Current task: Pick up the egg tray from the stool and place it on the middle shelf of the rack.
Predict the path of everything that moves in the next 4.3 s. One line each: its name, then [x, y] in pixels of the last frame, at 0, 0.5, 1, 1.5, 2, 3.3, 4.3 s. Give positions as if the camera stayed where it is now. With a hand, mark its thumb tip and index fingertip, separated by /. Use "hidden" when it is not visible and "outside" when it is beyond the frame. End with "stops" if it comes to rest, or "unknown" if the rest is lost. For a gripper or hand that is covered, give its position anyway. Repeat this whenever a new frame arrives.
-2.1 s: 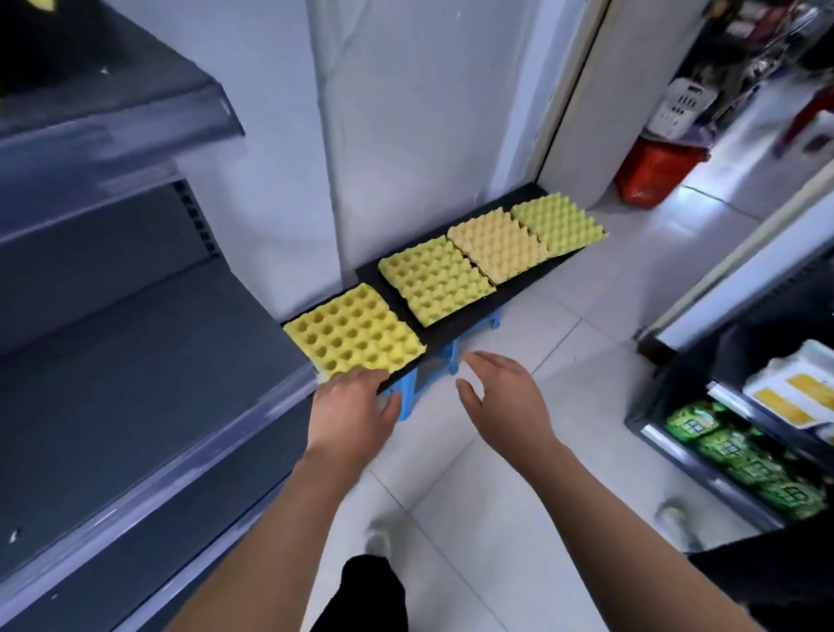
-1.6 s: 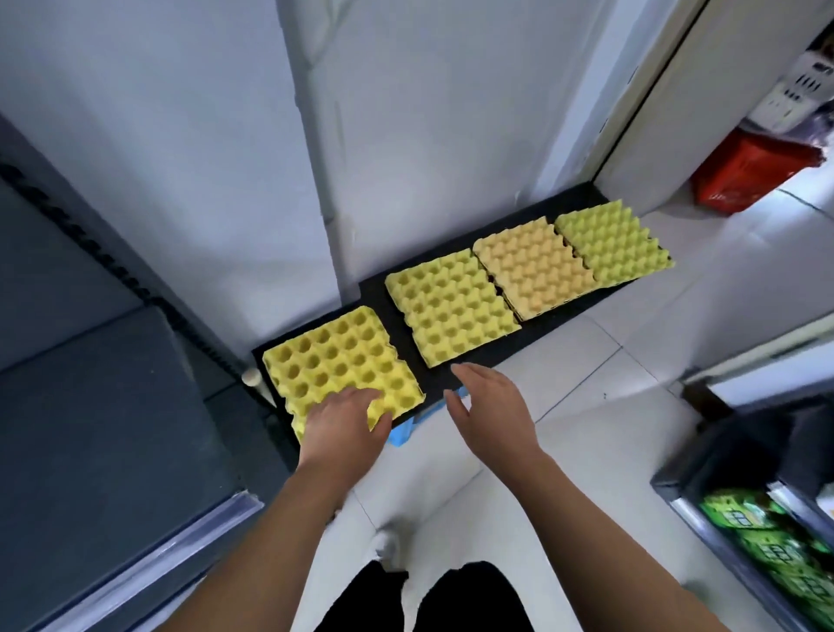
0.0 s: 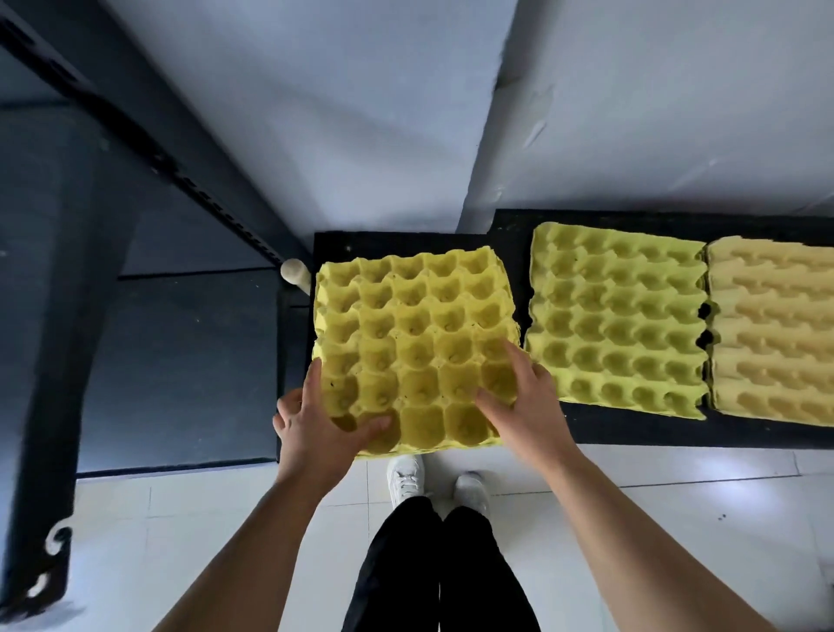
yellow egg tray: [414, 349] [481, 505] hidden hidden hidden hidden hidden
left hand: [390, 418]/[314, 354] [427, 622]/[169, 510] unknown
right hand: [470, 386]/[505, 332] [614, 523]/[689, 377] unknown

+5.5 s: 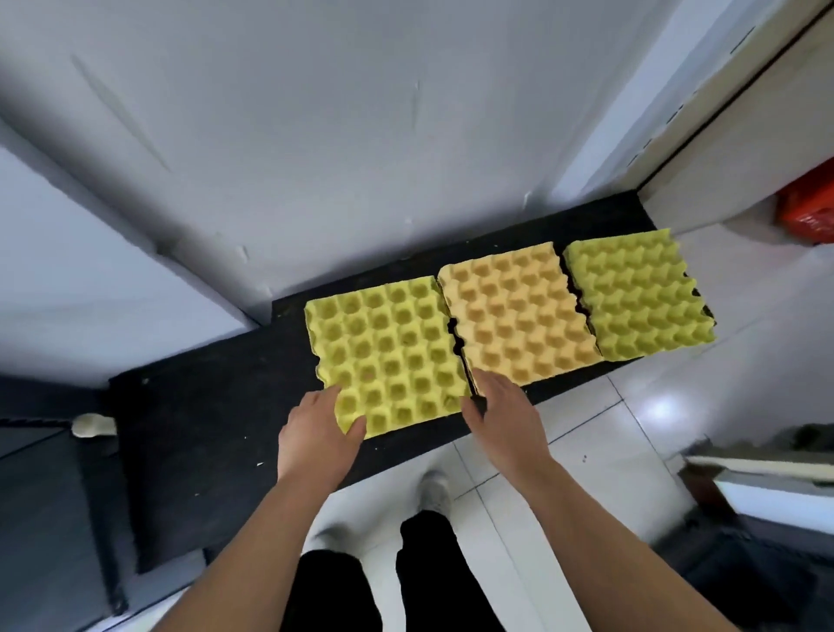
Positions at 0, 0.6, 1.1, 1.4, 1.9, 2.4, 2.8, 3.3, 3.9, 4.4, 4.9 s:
yellow-green egg tray: [386, 354] [386, 355] [373, 357] [338, 361] [182, 458] outside outside outside outside outside outside
left hand: [362, 414]/[337, 381] [374, 412]/[332, 378] [364, 404]/[325, 368] [328, 418]/[276, 380] outside unknown
right hand: [464, 392]/[473, 363] [432, 379]/[445, 351] [419, 385]/[439, 356] [406, 381]/[427, 343] [316, 488]/[332, 380] outside unknown

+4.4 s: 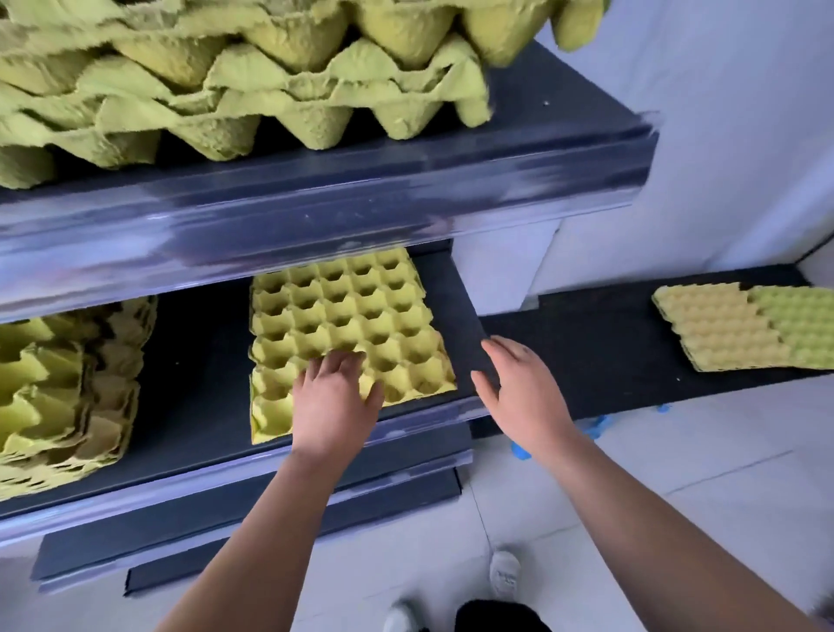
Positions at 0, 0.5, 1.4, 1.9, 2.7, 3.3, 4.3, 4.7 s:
pale orange egg tray: [721, 326] [721, 326] [721, 326] [721, 326] [719, 321] [750, 269] [755, 274] [659, 346]
left hand: [379, 383]/[359, 357] [645, 375]/[632, 351] [819, 285]/[797, 273] [785, 309]/[755, 296] [731, 355]/[691, 327] [753, 296]/[709, 270] [787, 334]/[728, 348] [693, 423]/[615, 448]
right hand: [479, 377]/[488, 350] [744, 378]/[749, 359] outside outside [760, 343]/[762, 328] [791, 290]/[790, 273] [804, 266]/[772, 233] [710, 330]/[676, 288]

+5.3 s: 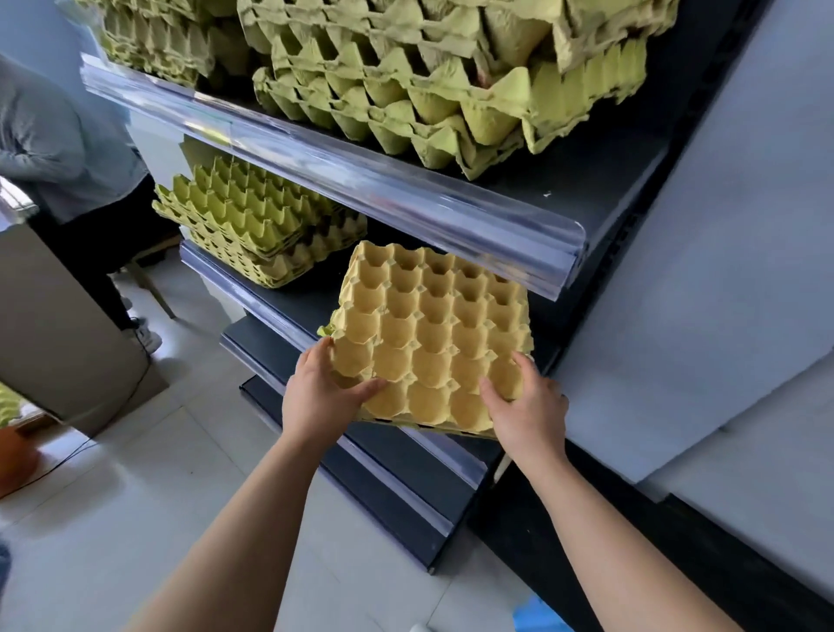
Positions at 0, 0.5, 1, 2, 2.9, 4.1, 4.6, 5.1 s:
pale orange egg tray: [430, 336] [398, 299] [395, 303] [402, 301] stops
left hand: [385, 376]/[334, 332] [346, 310]/[331, 289] [340, 302]/[334, 285] [368, 367]/[378, 355] outside outside outside outside
right hand: [482, 375]/[512, 349] [416, 331]/[454, 318] [396, 329]/[430, 330] [407, 397]/[430, 393] outside outside outside outside

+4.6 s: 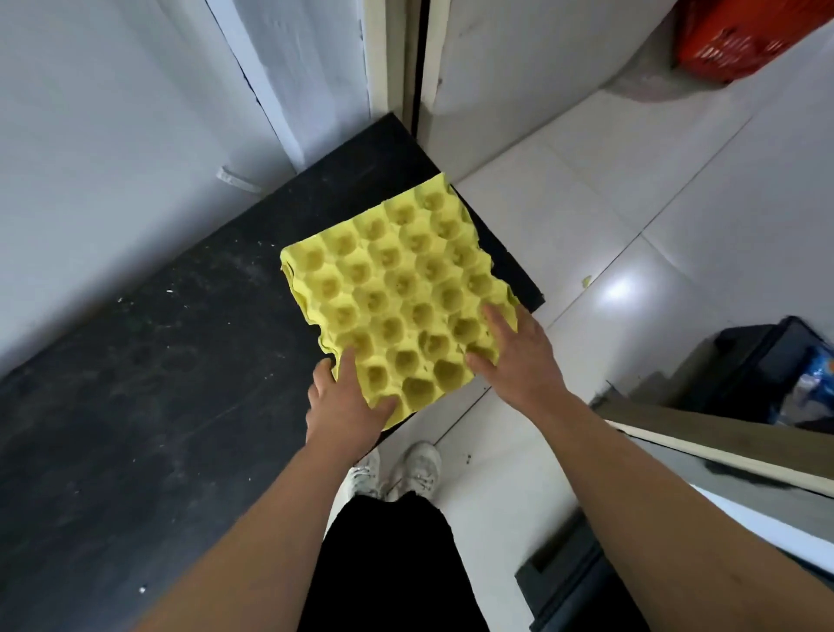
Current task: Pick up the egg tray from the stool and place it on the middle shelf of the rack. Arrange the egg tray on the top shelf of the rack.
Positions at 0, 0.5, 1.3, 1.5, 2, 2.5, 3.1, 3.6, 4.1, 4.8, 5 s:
yellow-green egg tray: [400, 295] [385, 298] [67, 404] outside hidden hidden hidden hidden hidden hidden hidden
left hand: [393, 393]/[348, 342] [392, 384]/[336, 334] outside outside unknown
right hand: [467, 350]/[489, 298] [446, 353]/[469, 295] [162, 497]/[201, 319] outside unknown

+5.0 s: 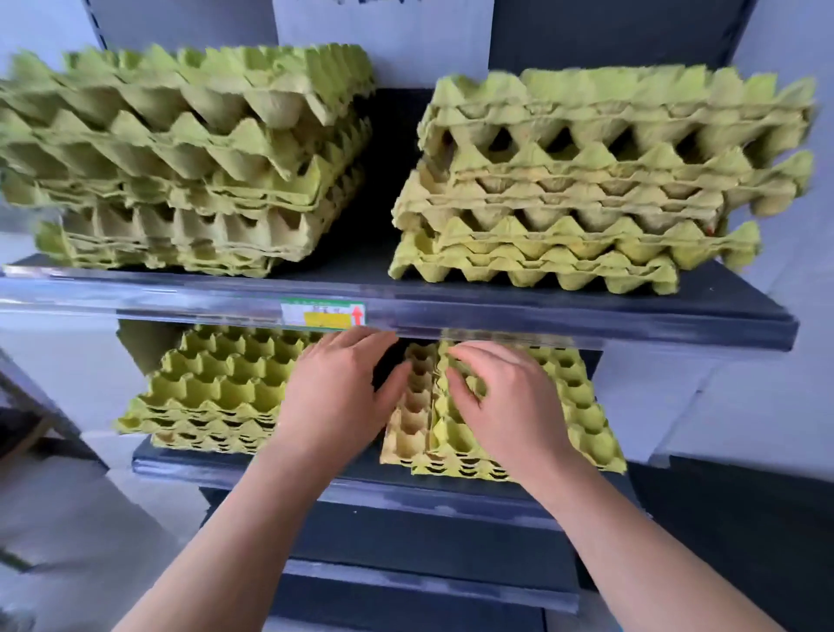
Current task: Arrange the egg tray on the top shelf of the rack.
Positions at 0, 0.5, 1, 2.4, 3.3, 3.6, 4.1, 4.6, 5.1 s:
bunch of nested yellow egg trays: [189, 85] [189, 85] [195, 82] [182, 95] [159, 53] [151, 55] [132, 75] [143, 87] [145, 75]
left hand: [403, 368]/[393, 344] [215, 181]/[184, 121] [140, 101]/[146, 54] [113, 144]/[88, 63] [69, 102]/[32, 20] [43, 97]/[10, 20] [24, 112]/[55, 54] [23, 142]/[41, 36] [26, 129]/[25, 57]
right hand: [451, 371]/[450, 351] [265, 154]/[291, 98] [240, 96]/[263, 62] [213, 134]/[248, 93] [168, 88]/[171, 7] [115, 81]/outside [7, 131]/[46, 30] [191, 140]/[198, 33] [157, 136]/[175, 17]

